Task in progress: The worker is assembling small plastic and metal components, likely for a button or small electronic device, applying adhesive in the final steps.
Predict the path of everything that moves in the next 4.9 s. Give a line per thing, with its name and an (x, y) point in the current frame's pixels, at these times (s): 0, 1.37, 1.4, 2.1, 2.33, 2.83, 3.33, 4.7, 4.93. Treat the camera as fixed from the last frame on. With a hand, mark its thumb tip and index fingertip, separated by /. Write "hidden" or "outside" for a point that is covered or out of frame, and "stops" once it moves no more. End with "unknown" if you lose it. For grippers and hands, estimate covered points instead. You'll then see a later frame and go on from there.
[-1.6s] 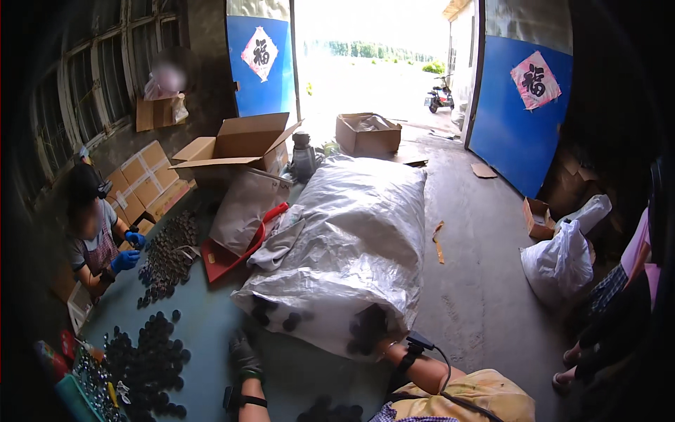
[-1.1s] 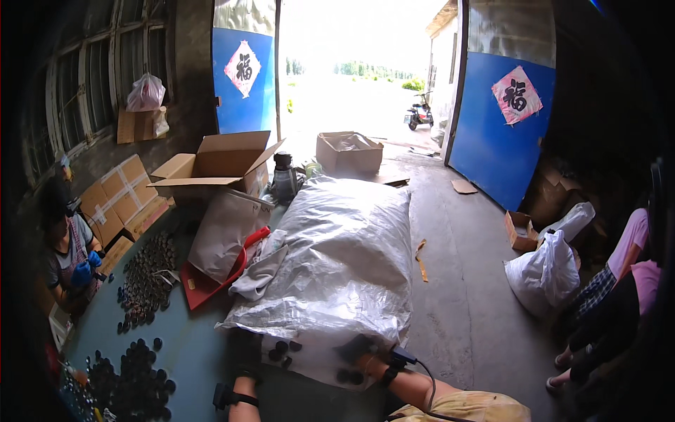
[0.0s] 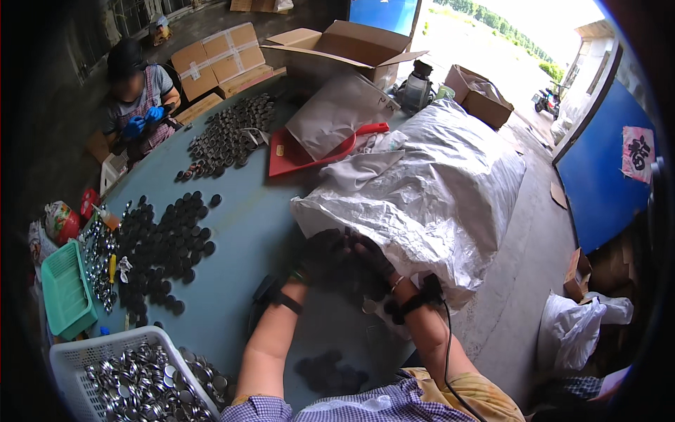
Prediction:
bunch of black discs: (344, 276) (314, 382) (313, 382) (316, 367) (315, 371) (312, 373) (319, 371) stops
bunch of silver metal caps: (206, 378) (206, 378) (206, 378) (206, 378) (206, 378) (206, 378) (217, 378) (228, 339) (227, 349)
left hand: (344, 256)/(348, 243) (279, 387)/(259, 377) (280, 388)/(259, 377) (280, 392)/(257, 382) (282, 387)/(261, 379) (279, 383)/(260, 377) (263, 410)/(245, 411) (270, 356)/(252, 349) (268, 381)/(253, 376)
right hand: (358, 247)/(355, 237) (283, 376)/(262, 371) (283, 374)/(261, 368) (285, 311)/(276, 303) (284, 340)/(268, 336) (302, 347)/(282, 336) (207, 335)/(192, 321) (286, 278)/(279, 270) (274, 271)/(267, 265)

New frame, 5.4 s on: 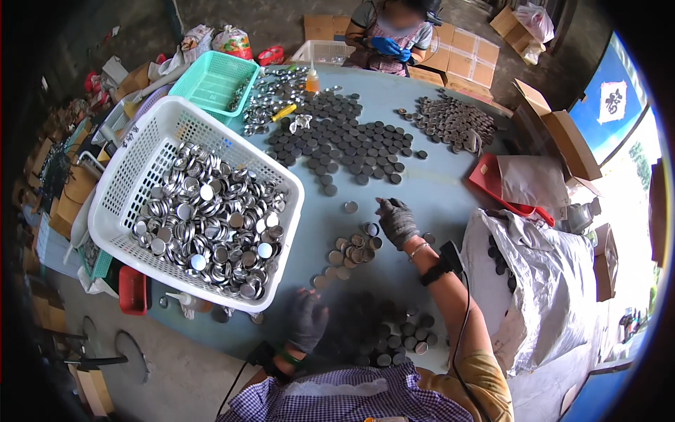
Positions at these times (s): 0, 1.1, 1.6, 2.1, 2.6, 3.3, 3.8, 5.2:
round silver metal cap: hidden hidden hidden (412, 308) (412, 308) (412, 308) (412, 308) (422, 297)
right hand: (379, 214)/(375, 201) (375, 228)/(376, 211) (374, 218)/(378, 207) (380, 248)/(379, 235) (426, 232)/(428, 220) (417, 263)/(421, 252) (423, 248)/(424, 241) (414, 304)/(415, 295)

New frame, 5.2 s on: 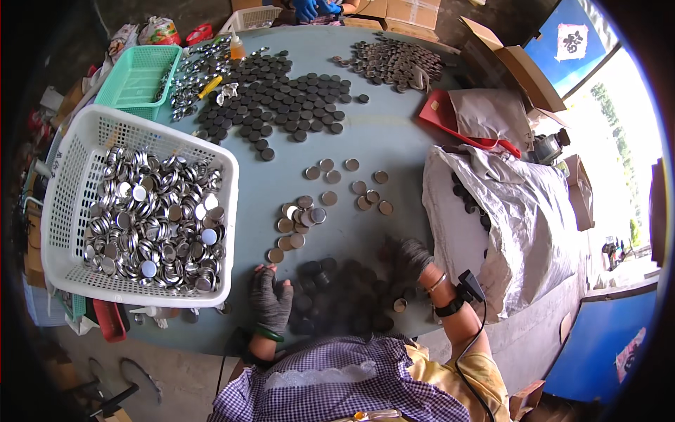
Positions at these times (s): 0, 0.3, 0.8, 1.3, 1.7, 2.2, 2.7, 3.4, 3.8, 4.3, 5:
round silver metal cap: (388, 251) (383, 206) (390, 216) stops
round metal cap with dark inside: (400, 305) (400, 305) (400, 305) (400, 302) (400, 306) (355, 308) (342, 318) (335, 313) (335, 305) (390, 165) hidden
left hand: (286, 283)/(273, 269) (285, 283)/(273, 269) (282, 283)/(271, 266) (283, 281)/(271, 266) (284, 280)/(271, 265) (320, 310)/(305, 288) (345, 327)/(335, 306) (336, 323)/(327, 303) (334, 318)/(325, 296) (292, 298)/(279, 280) (269, 302)/(262, 295)
right hand: (382, 260)/(381, 250) (380, 205)/(383, 197) (395, 226)/(398, 216) (396, 312)/(401, 294) (397, 315)/(400, 297) (364, 319)/(348, 302) (343, 329)/(332, 312) (355, 311)/(348, 282) (348, 309)/(340, 288) (390, 169)/(394, 165) (351, 192)/(342, 177)

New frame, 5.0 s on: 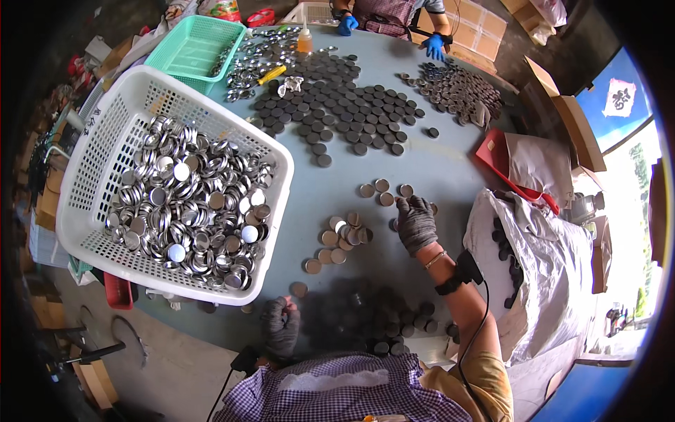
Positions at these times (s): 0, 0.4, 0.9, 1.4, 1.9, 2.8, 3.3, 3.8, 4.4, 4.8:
right hand: (400, 217)/(394, 200) (361, 222)/(354, 204) (371, 240)/(369, 216) (376, 247)/(371, 220) (385, 240)/(390, 223) (385, 230)/(393, 208) (373, 254)/(371, 228) (394, 267)/(395, 238) (362, 249)/(365, 224) (376, 258)/(380, 241)

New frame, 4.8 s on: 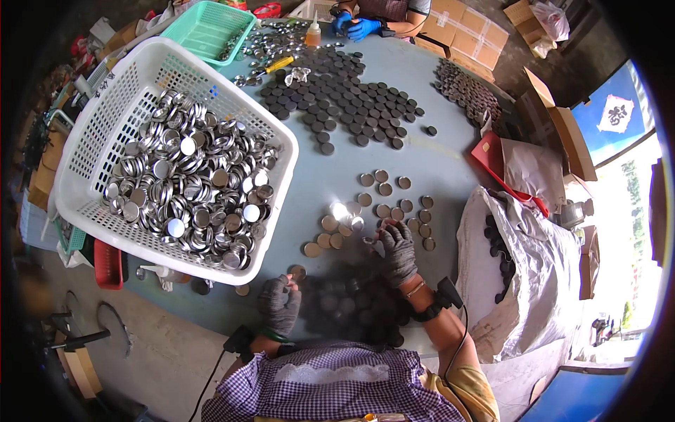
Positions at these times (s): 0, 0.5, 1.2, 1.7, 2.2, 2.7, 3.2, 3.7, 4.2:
right hand: (371, 247)/(377, 230) (357, 232)/(365, 212) (350, 234)/(357, 210) (343, 256)/(342, 235) (351, 206)/(354, 181) (355, 214)/(353, 197) (373, 197)/(373, 181) (360, 210)/(358, 194) (332, 222)/(332, 194)

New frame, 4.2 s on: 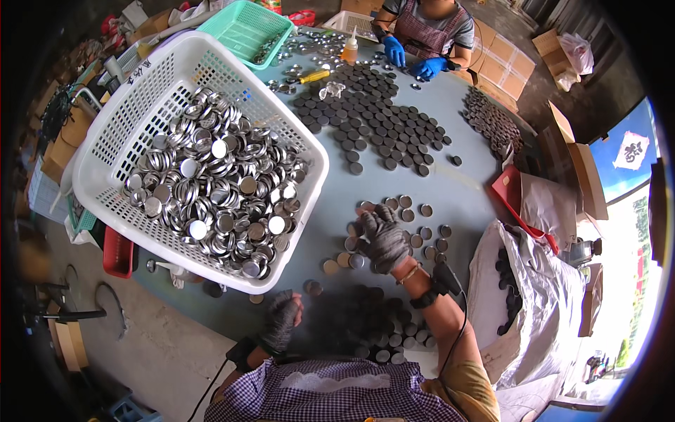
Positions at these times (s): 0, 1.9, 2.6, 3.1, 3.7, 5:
right hand: (353, 241)/(356, 214) (370, 261)/(369, 249) (362, 260)/(367, 252) (360, 260)/(355, 246) (384, 250)/(384, 230) (312, 298)/(308, 281)

